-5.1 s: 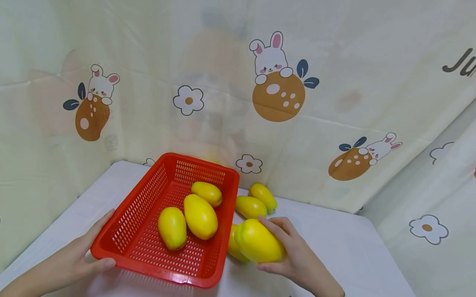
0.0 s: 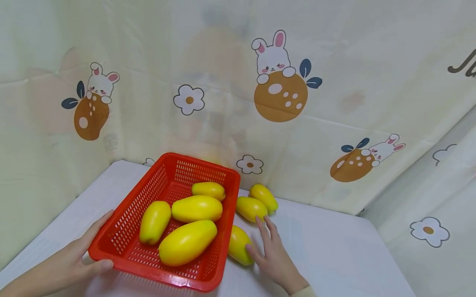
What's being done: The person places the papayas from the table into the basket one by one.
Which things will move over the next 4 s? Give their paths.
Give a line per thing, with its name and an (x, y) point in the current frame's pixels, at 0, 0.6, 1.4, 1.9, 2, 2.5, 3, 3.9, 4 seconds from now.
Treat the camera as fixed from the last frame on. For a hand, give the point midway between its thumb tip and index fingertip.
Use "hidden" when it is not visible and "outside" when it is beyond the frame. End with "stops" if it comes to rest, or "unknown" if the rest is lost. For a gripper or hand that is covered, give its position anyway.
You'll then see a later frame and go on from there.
yellow papaya with green tip: (239, 246) (239, 246) (239, 249) (242, 246) (243, 245) (257, 231) (267, 222) (271, 216) (271, 217)
right hand: (258, 227) (246, 236) (240, 244) (245, 240) (248, 238) (267, 226) (279, 216) (292, 211) (292, 211)

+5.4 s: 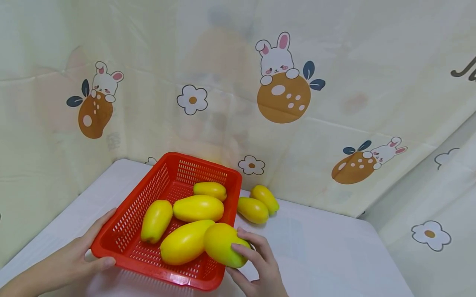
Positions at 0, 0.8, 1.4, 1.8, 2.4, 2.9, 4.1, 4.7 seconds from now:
yellow papaya with green tip: (226, 245) (187, 257) (192, 258) stops
right hand: (237, 253) (213, 269) (224, 256) (247, 232) (222, 258) (268, 226) (270, 199) (257, 208)

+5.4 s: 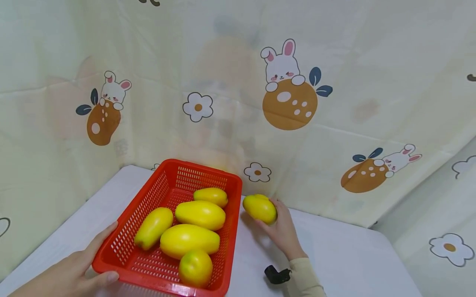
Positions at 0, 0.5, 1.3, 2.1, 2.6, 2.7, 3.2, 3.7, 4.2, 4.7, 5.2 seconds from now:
greenish-yellow papaya: (260, 209) (264, 205) (280, 198) (275, 198) (256, 207) (252, 209) (238, 220) (222, 230) (214, 236) (212, 227) (214, 225)
right hand: (270, 208) (274, 203) (290, 195) (287, 196) (271, 206) (267, 208) (249, 216) (230, 230) (220, 241) stops

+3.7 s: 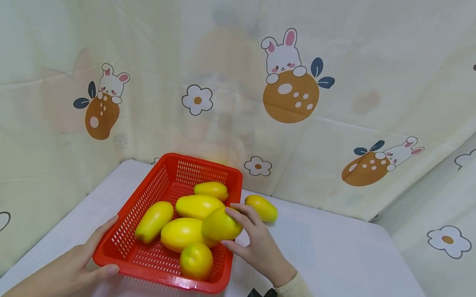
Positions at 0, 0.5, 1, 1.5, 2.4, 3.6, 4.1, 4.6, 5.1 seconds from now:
greenish-yellow papaya: (222, 224) (215, 229) (213, 220) (215, 218) (211, 217) stops
right hand: (231, 224) (220, 235) (219, 240) (221, 238) (260, 202) (280, 207) (275, 206) stops

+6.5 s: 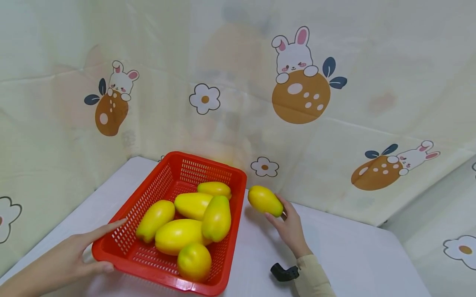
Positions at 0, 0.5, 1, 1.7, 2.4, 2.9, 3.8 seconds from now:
golden-yellow papaya: (266, 201) (264, 197) (256, 197) (246, 199) (232, 202) (223, 201) (222, 195)
right hand: (276, 201) (274, 197) (267, 199) (260, 202) (245, 209) (241, 209) (270, 191)

